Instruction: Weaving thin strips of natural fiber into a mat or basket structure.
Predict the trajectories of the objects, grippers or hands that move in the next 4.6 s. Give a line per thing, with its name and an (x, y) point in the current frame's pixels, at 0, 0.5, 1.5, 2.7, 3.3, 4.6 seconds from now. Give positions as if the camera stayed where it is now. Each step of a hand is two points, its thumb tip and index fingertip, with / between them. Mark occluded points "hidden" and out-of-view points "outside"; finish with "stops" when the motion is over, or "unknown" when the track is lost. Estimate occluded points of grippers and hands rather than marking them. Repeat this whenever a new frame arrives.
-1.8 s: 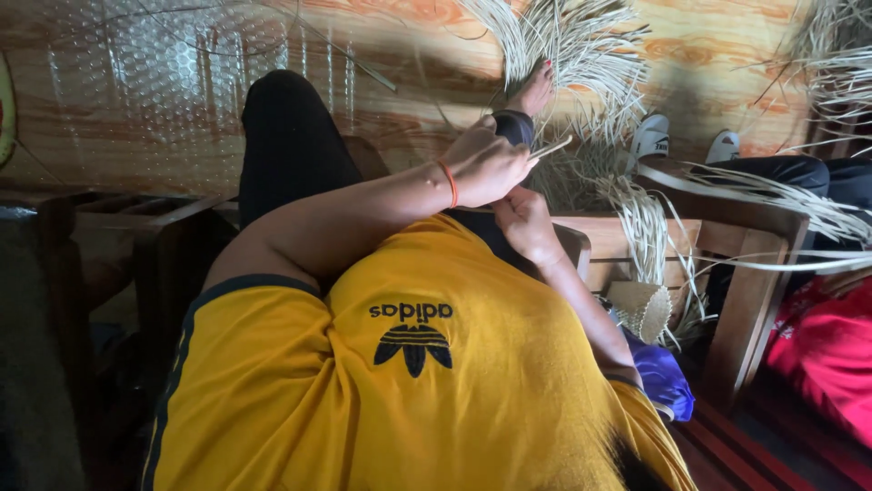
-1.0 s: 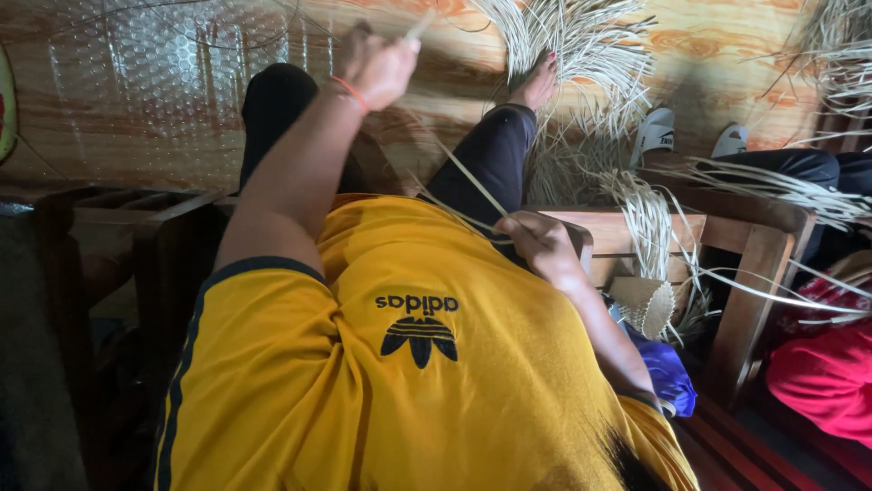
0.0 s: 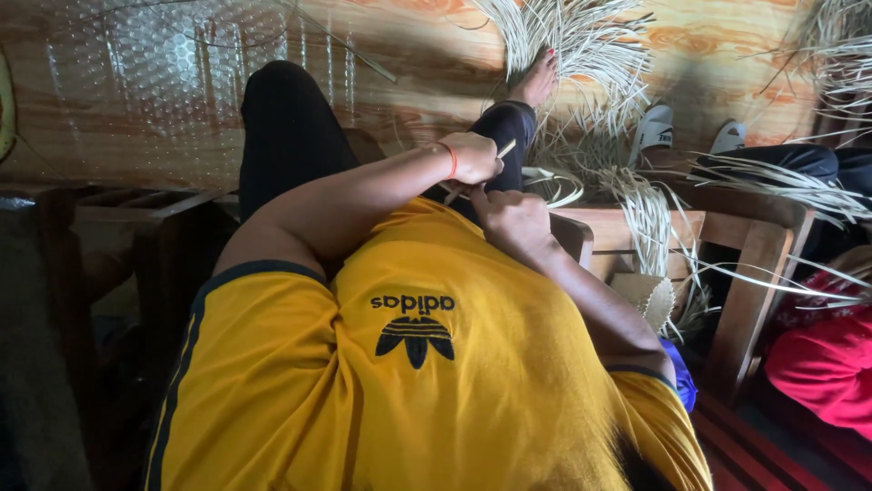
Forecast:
flat bamboo scraper stick: (485, 169) (484, 170) (371, 45) (451, 78) hidden (448, 46)
small bunch of pale fiber strips: (480, 191) (478, 192) (454, 169) (479, 171) (477, 157) (484, 168)
left hand: (499, 169)/(481, 174) (491, 185)/(471, 188) (374, 38)/(361, 54) (457, 75)/(458, 101) (388, 25)/(379, 47) (461, 45)/(458, 40)
right hand: (491, 199)/(477, 186) (482, 199)/(477, 196) (523, 222)/(517, 211) (502, 204)/(493, 211) (532, 211)/(520, 216) (512, 185)/(502, 198)

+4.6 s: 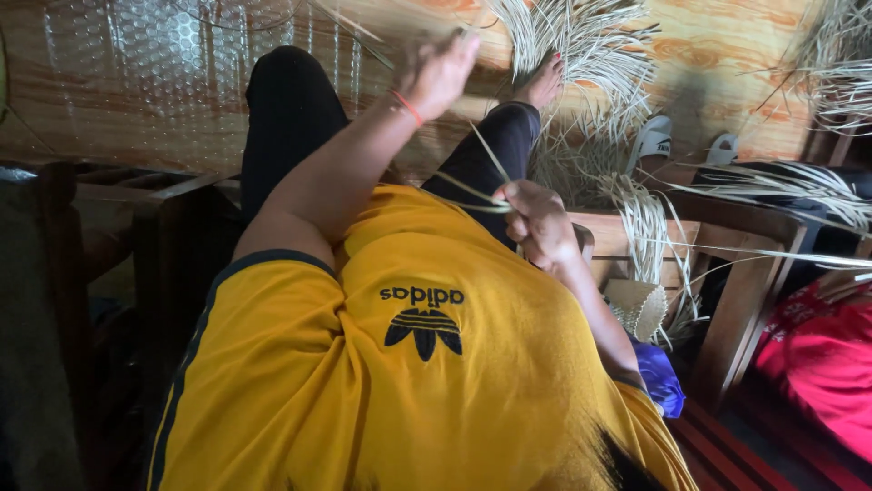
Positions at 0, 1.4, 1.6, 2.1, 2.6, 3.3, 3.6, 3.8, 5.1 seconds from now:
flat bamboo scraper stick: (456, 44) (505, 121) (508, 140) (527, 129) (493, 89) hidden hidden hidden (468, 38)
small bunch of pale fiber strips: (488, 166) (500, 167) (491, 173) (505, 175) (488, 162) (472, 154) (467, 148) (488, 143) (481, 134)
left hand: (470, 43)/(467, 37) (527, 115)/(508, 139) (526, 130)/(506, 152) (527, 138)/(509, 138) (482, 103)/(481, 105) unknown
right hand: (515, 185)/(504, 198) (513, 188)/(502, 195) (500, 182)/(491, 192) (497, 172)/(486, 179) (501, 188)/(496, 199) (534, 230)/(528, 238) (554, 227)/(544, 236) (548, 196)/(539, 208) (505, 163)/(506, 172)

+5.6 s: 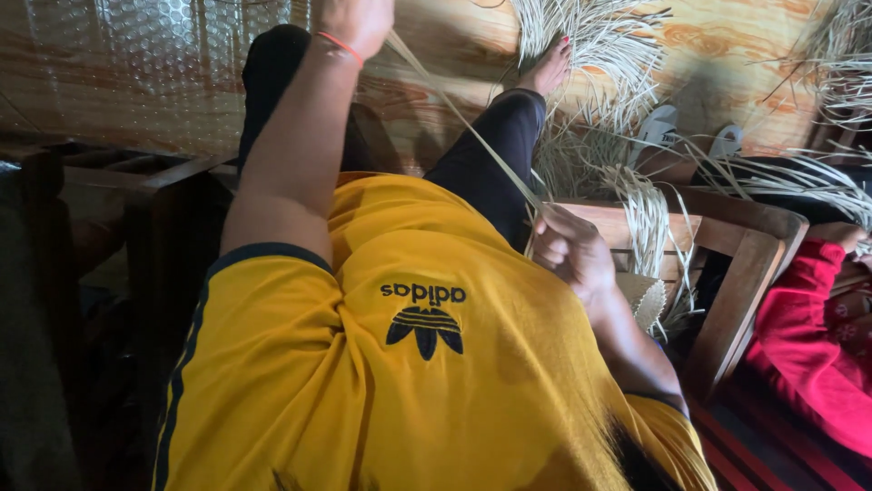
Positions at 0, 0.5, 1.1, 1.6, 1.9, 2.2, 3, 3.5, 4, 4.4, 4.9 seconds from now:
flat bamboo scraper stick: hidden hidden (544, 120) (497, 80) (427, 30) hidden hidden (540, 126) (527, 110) (513, 94) (487, 115)
small bunch of pale fiber strips: (471, 131) (492, 153) (507, 182) (493, 161) (483, 158) (511, 147) (520, 117) (528, 162) (518, 134) (553, 104) (526, 118)
right hand: (548, 211)/(538, 227) (528, 193)/(526, 208) (510, 166)/(505, 183) (512, 188)/(509, 203) (540, 222)/(535, 233) (576, 216)/(568, 222) (606, 198)/(602, 213) (543, 175)/(538, 180) (543, 168)/(537, 165) (556, 145)/(541, 151) (529, 145)/(506, 150)

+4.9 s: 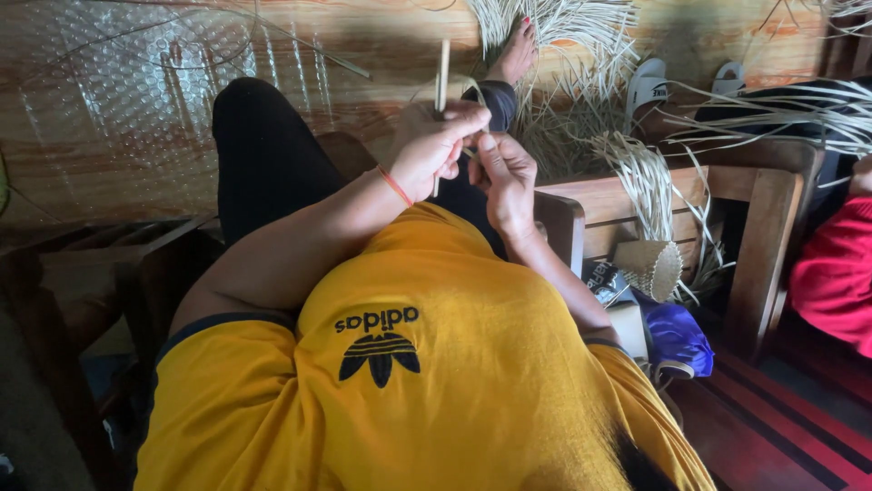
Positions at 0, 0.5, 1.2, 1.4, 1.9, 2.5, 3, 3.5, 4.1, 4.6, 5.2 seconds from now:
flat bamboo scraper stick: (440, 115) (402, 55) (447, 101) (454, 101) (471, 136) (472, 140) (472, 139) (485, 157) (482, 163) (473, 163) (457, 145)
small bunch of pale fiber strips: (481, 109) (457, 134) (478, 129) (472, 118) (505, 130) (510, 133) (515, 134) (528, 142) (542, 140) (545, 127) (538, 112)
left hand: (485, 106)/(482, 113) (446, 52)/(442, 56) (480, 101)/(487, 93) (487, 100)/(485, 125) (490, 144)/(484, 163) (494, 136)/(492, 149) (496, 143)/(500, 154) (514, 150)/(509, 161) (504, 163)/(505, 162) (496, 161)/(492, 163) (477, 152)/(485, 158)
right hand: (490, 136)/(468, 145) (467, 168)/(452, 175) (479, 164)/(463, 164) (473, 161)/(470, 146) (500, 138)/(498, 132) (510, 133)/(503, 130) (519, 135)/(513, 131) (542, 135)/(534, 132) (591, 112)/(586, 107) (626, 80)/(622, 70) (666, 41)/(655, 42)

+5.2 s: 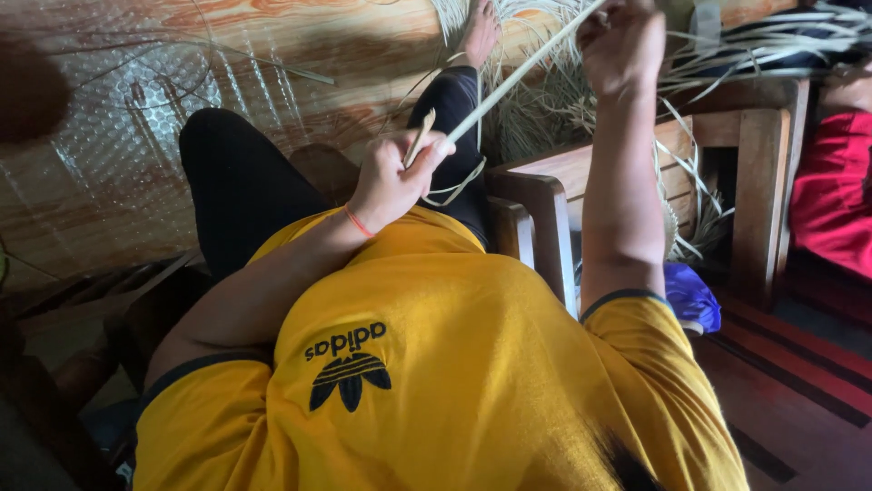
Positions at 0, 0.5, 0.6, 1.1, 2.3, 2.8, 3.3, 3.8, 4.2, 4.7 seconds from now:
flat bamboo scraper stick: (417, 145) (310, 109) (298, 114) (271, 118) (341, 97) (251, 75) (313, 94) (313, 94) (289, 82) (345, 101)
small bunch of pale fiber strips: (499, 95) (403, 153) (401, 154) (403, 152) (405, 99) (414, 79) (377, 93) (388, 105) (374, 97) (391, 147)
left hand: (438, 148)/(447, 153) (340, 90)/(343, 83) (329, 103)/(328, 102) (301, 109)/(302, 111) (378, 77)/(390, 75) (264, 20)/(269, 29) (363, 85)/(369, 88) (365, 85)/(371, 85) (334, 62)/(334, 68) (352, 90)/(355, 127)
right hand: outside/(612, 1) (464, 192)/(443, 167) (459, 185)/(448, 170) (508, 147)/(488, 123) (426, 113)/(422, 145) (537, 141)/(525, 153) (391, 110)/(383, 113) (406, 117)/(400, 122) (407, 124)/(398, 132) (410, 151)/(403, 162)

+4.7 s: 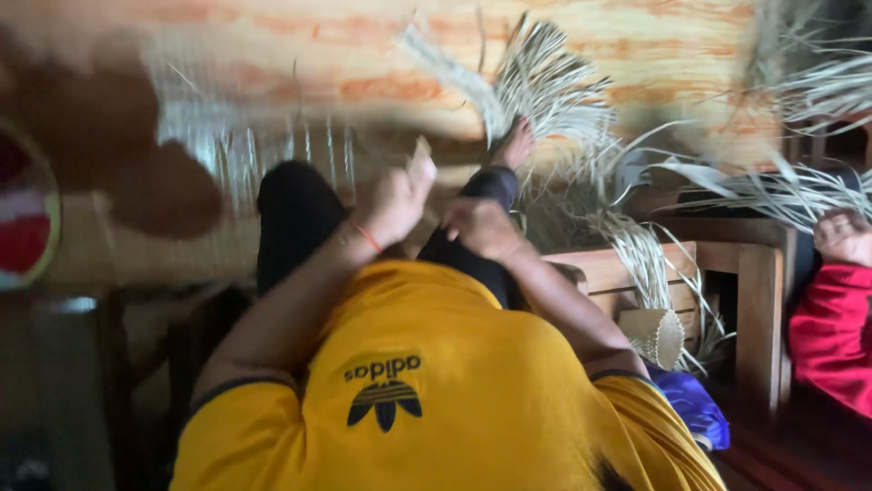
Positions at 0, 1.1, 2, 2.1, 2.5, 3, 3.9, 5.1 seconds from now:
flat bamboo scraper stick: (417, 166) (423, 171) (456, 189) (448, 185) (436, 171) (355, 114) (465, 168) (453, 180)
small bunch of pale fiber strips: (441, 210) (436, 233) (453, 225) (448, 222) (434, 215) (440, 204) (461, 217) (460, 222)
left hand: (427, 159)/(417, 189) (429, 168)/(419, 187) (473, 187)/(459, 193) (468, 184)/(452, 193) (452, 163)/(443, 177) (377, 107)/(373, 116) (471, 172)/(451, 195) (481, 154)/(455, 183)
right hand: (454, 217)/(445, 225) (448, 247)/(444, 256) (459, 210)/(471, 218) (458, 208)/(469, 215) (446, 206)/(449, 212) (488, 243)/(487, 249) (449, 221)/(447, 230) (483, 233)/(479, 235)

